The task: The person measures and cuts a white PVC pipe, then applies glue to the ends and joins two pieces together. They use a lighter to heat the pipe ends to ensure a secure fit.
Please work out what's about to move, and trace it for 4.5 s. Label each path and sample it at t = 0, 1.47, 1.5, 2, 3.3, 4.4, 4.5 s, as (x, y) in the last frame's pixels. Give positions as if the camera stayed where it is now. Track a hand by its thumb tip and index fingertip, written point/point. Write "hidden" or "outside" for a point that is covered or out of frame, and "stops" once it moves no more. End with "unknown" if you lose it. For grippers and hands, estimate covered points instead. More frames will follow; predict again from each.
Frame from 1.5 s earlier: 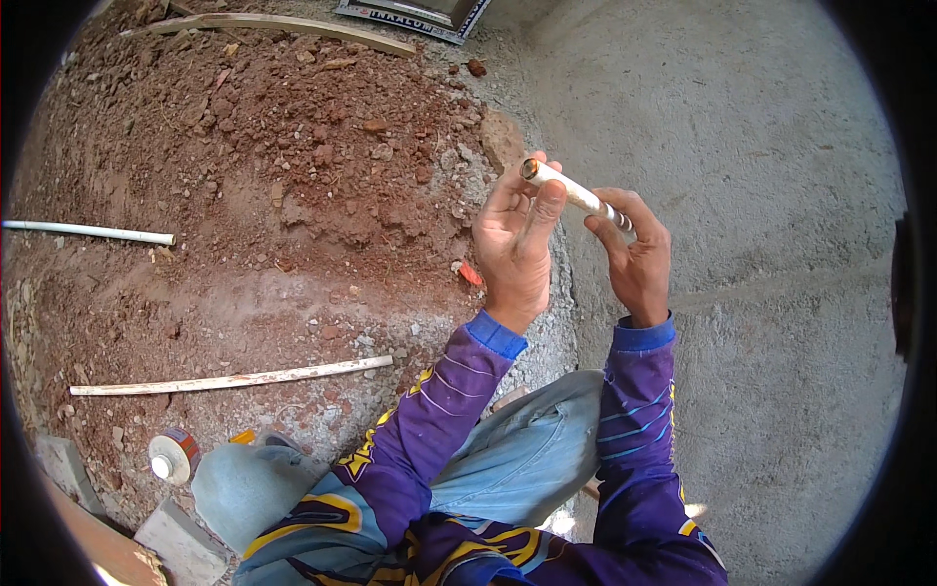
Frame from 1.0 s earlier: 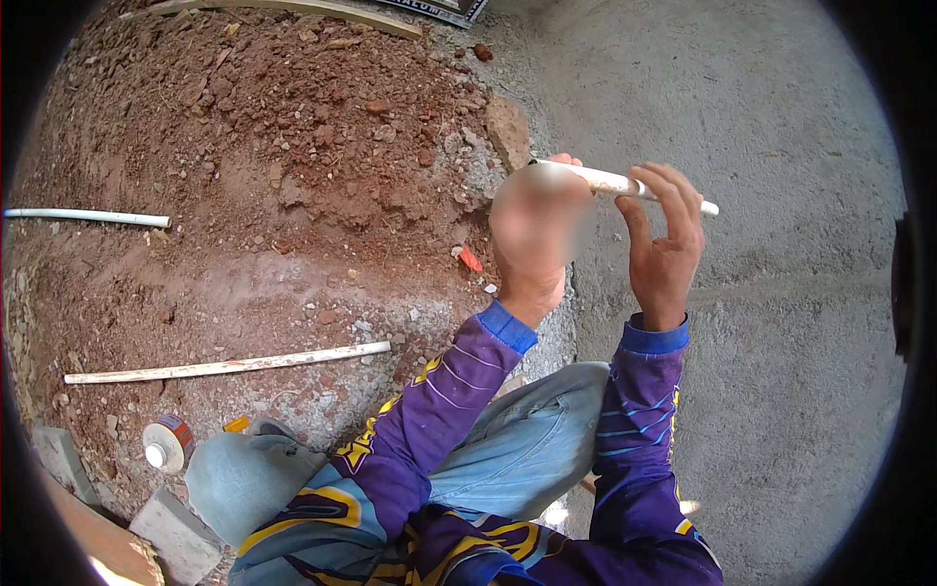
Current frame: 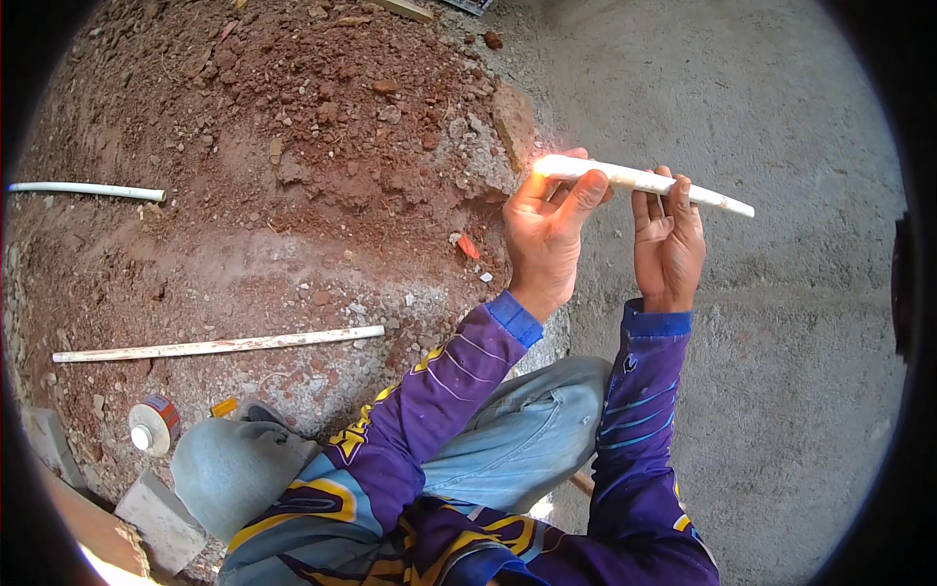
short white PVC pipe: (644, 180) (645, 176) (645, 176) (644, 178) (643, 183) (668, 186) (666, 185)
left hand: (598, 178)/(585, 158) (597, 177)/(588, 151) (599, 177)/(589, 151) (596, 177)/(588, 147) (605, 191)/(593, 154) (568, 174)/(572, 160) (565, 173)/(571, 160)
right hand: (686, 187)/(674, 180) (674, 185)/(672, 172) (674, 185)/(672, 172) (672, 183)/(663, 179) (672, 186)/(662, 167) (688, 199)/(710, 164) (685, 199)/(705, 165)

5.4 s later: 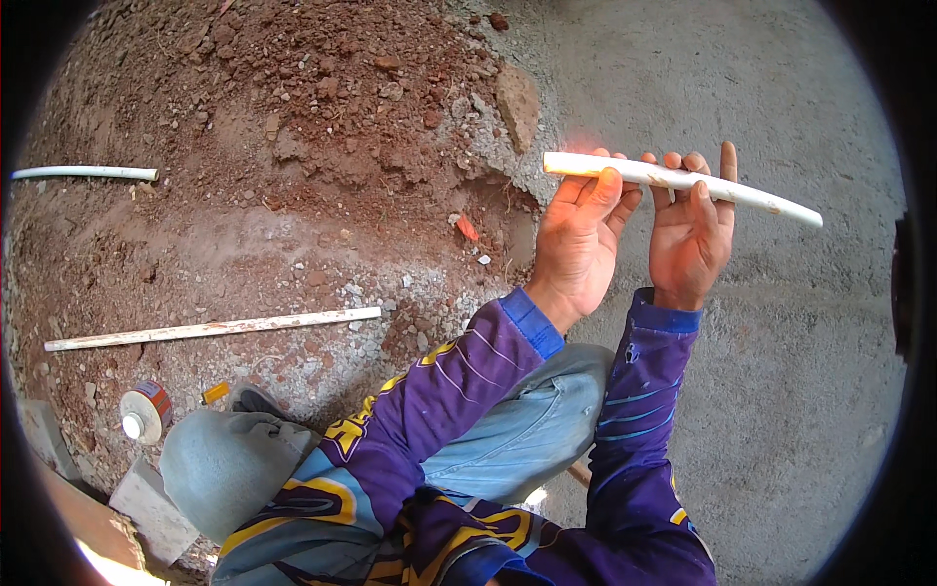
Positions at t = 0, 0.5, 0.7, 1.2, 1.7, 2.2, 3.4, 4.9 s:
short white PVC pipe: (682, 180) (685, 184) (684, 183) (661, 174) stops
left hand: (605, 173)/(603, 154) (594, 171)/(595, 156) (594, 172)/(591, 154) (613, 181)/(598, 150) (637, 196)/(616, 155) (640, 199)/(619, 157) (654, 209)/(629, 163) (603, 187)/(597, 154)
right hand: (701, 191)/(722, 147) (681, 184)/(715, 140) (681, 181)/(711, 141) (686, 176)/(699, 158) (687, 174)/(678, 155) (689, 176)/(679, 154) (697, 181)/(687, 150) (684, 174)/(687, 158)

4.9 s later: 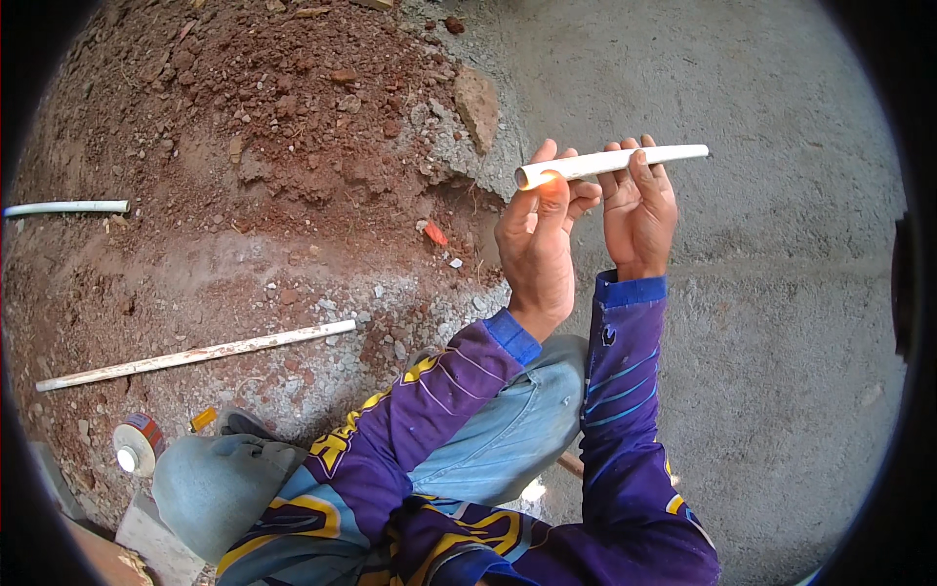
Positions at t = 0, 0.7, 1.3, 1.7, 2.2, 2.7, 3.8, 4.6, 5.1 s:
short white PVC pipe: (615, 160) (625, 159) (620, 161) (593, 157) (588, 183) (595, 204) (587, 212) (572, 215) (569, 214)
left hand: (554, 179)/(549, 147) (563, 180)/(565, 151) (586, 178)/(569, 148) (567, 164)/(557, 143) (566, 196)/(567, 194) (563, 203)/(564, 199) (557, 206)/(567, 189) (541, 187)/(549, 167) (535, 180)/(549, 159)
right hand: (642, 158)/(645, 142) (647, 162)/(656, 147) (644, 163)/(653, 147) (654, 176)/(661, 174) (536, 197)/(528, 176) (531, 201)/(530, 179) (589, 211)/(580, 210) (584, 211)/(571, 226) (579, 211)/(566, 227)

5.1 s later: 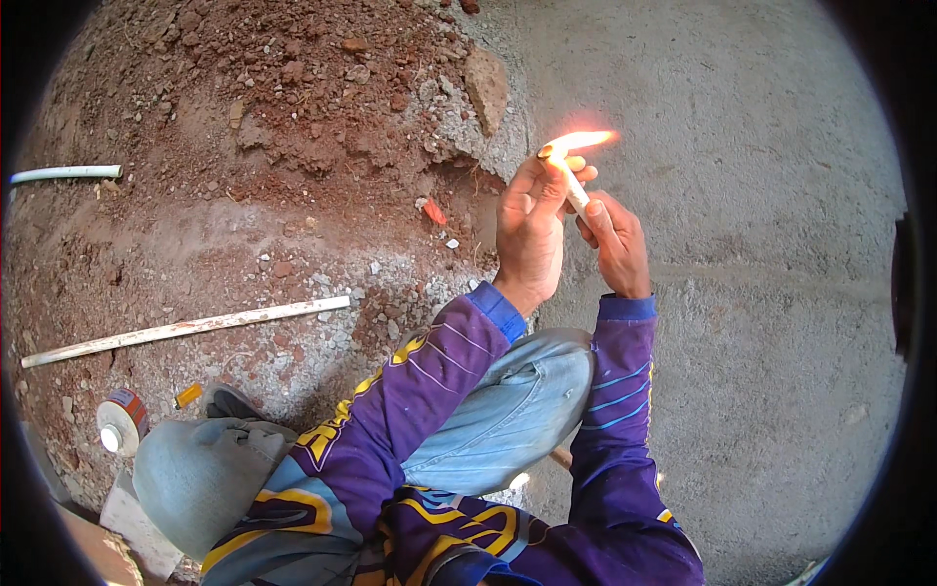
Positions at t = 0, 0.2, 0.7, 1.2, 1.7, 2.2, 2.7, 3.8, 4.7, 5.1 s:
short white PVC pipe: (583, 202) (582, 204) (614, 222) (604, 209) (574, 234) (572, 226) (557, 215) (562, 216) (512, 175) (490, 161)
left hand: (554, 164)/(568, 145) (567, 175)/(571, 150) (572, 184)/(568, 168) (578, 200)/(576, 182) (512, 217)/(534, 210) (524, 212)/(536, 206) (532, 207)/(531, 193) (538, 208)/(535, 193) (487, 153)/(494, 158) (434, 128)/(450, 133)
right hand: (592, 200)/(576, 216) (593, 202)/(582, 218) (587, 216)/(603, 204) (581, 210)/(589, 190) (528, 223)/(526, 206) (539, 216)/(534, 197) (541, 215)/(539, 201) (549, 213)/(543, 198) (536, 194)/(537, 189) (535, 195)/(537, 184)

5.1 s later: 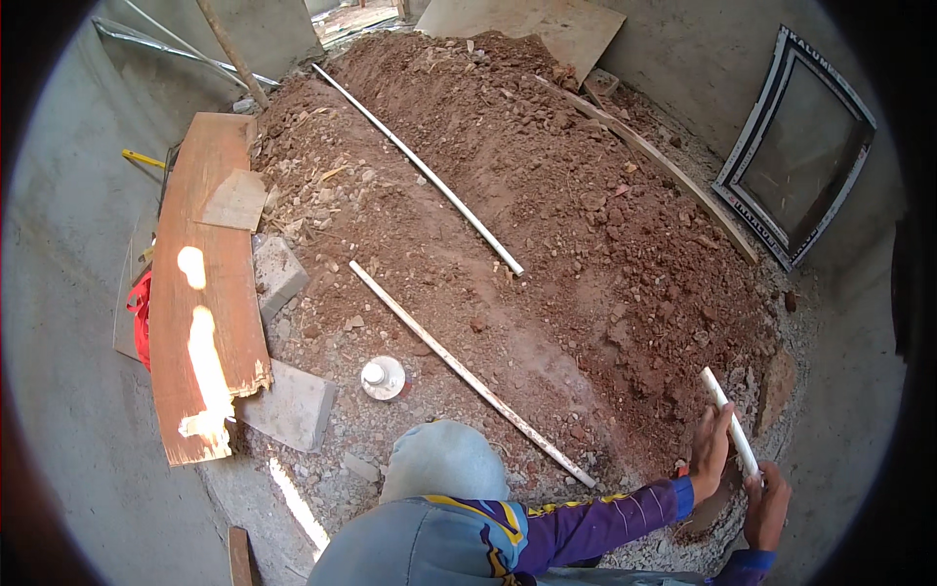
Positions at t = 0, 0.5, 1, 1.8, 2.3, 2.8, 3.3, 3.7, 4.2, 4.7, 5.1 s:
short white PVC pipe: (742, 444) (742, 425) (739, 413) (725, 370) (687, 351) (733, 387) (757, 380) (768, 381) (770, 384) (773, 388) (775, 390)
left hand: (726, 404)/(732, 413) (725, 388)/(734, 382) (718, 379)/(732, 371) (686, 340)/(703, 340) (654, 314)/(674, 317) (698, 351)/(709, 352) (711, 356)/(722, 353) (728, 359)/(723, 350) (734, 364)/(737, 355) (741, 370)/(746, 365) (745, 373)/(750, 368)
right hand: (753, 480)/(758, 474) (758, 482)/(766, 469) (759, 473)/(769, 458) (713, 410)/(708, 390) (726, 421)/(733, 414) (778, 440)/(792, 427) (822, 421)/(832, 397) (836, 418)/(844, 395) (836, 417)/(845, 399) (836, 412)/(848, 392) (804, 411)/(809, 383)

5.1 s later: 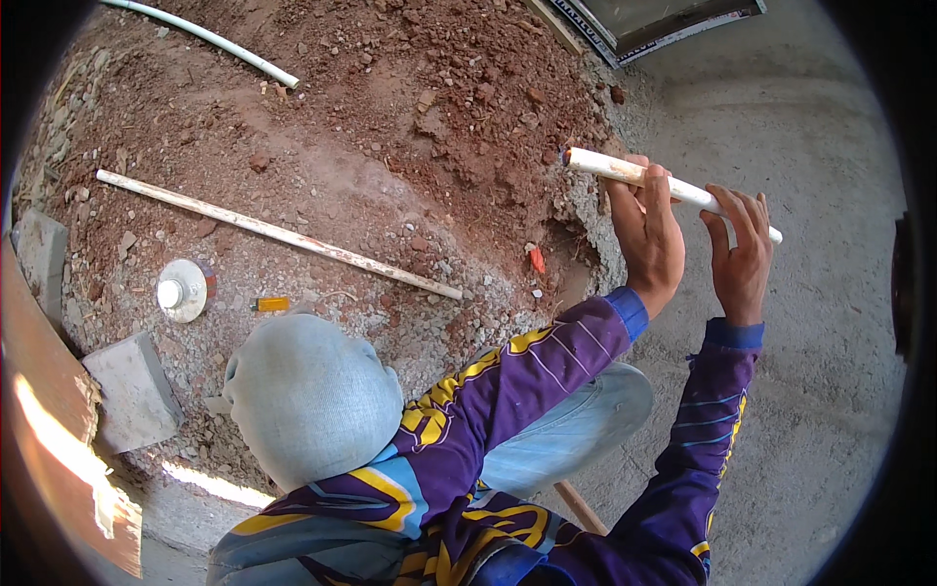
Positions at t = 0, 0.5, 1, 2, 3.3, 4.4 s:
short white PVC pipe: (678, 188) (672, 185) (662, 215) (653, 207) (656, 206) (642, 219)
left hand: (652, 167)/(646, 161) (671, 182)/(662, 168) (637, 193)/(633, 188) (630, 191)/(623, 186) (591, 166)/(596, 150) (610, 173)/(615, 160)
right hand: (707, 213)/(712, 188) (715, 217)/(724, 198) (693, 234)/(700, 217) (675, 227)/(677, 205) (670, 232)/(675, 212) (654, 253)/(659, 240)

